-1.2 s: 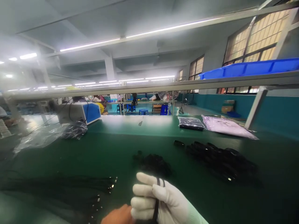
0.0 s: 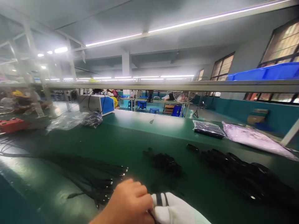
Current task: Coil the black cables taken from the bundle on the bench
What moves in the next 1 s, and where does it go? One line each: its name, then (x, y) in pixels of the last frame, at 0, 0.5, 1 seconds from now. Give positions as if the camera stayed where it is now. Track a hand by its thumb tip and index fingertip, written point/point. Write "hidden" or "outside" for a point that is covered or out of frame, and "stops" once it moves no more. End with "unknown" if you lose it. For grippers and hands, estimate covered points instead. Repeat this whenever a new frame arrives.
black cable: (159, 202) (157, 196) (166, 191)
left hand: (155, 206)/(145, 210) (139, 192)/(142, 201) unknown

